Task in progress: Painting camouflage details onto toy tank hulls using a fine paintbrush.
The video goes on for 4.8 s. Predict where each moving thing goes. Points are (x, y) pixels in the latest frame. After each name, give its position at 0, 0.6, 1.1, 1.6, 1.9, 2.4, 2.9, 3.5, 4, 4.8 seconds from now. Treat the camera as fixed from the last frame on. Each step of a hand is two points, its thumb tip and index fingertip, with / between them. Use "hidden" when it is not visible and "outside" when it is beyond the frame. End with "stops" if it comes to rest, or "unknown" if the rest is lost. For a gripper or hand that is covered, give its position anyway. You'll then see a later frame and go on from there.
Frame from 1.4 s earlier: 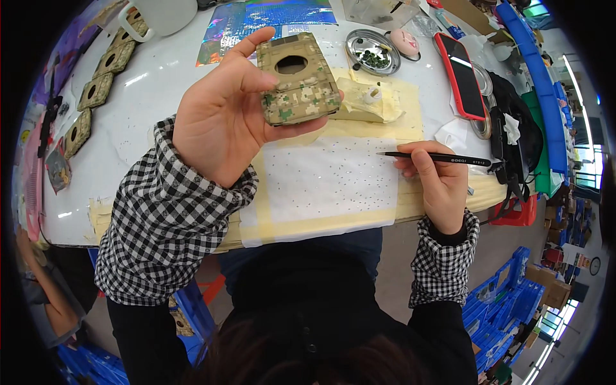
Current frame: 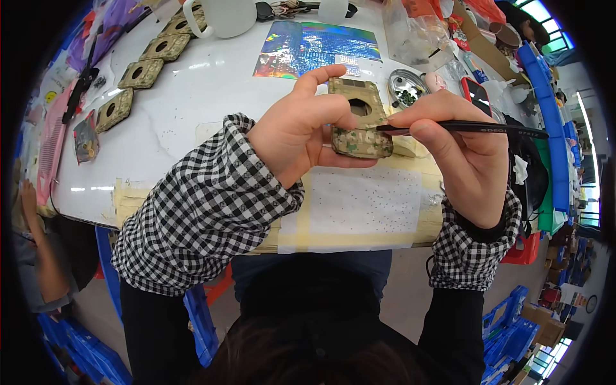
left hand: (351, 110)/(343, 76) (356, 114)/(343, 78) (359, 118)/(342, 78) (359, 119)/(343, 77) (358, 120)/(343, 76) (360, 122)/(345, 77) (358, 112)/(347, 75) (360, 122)/(346, 75) (361, 124)/(348, 75) (361, 114)/(349, 76)

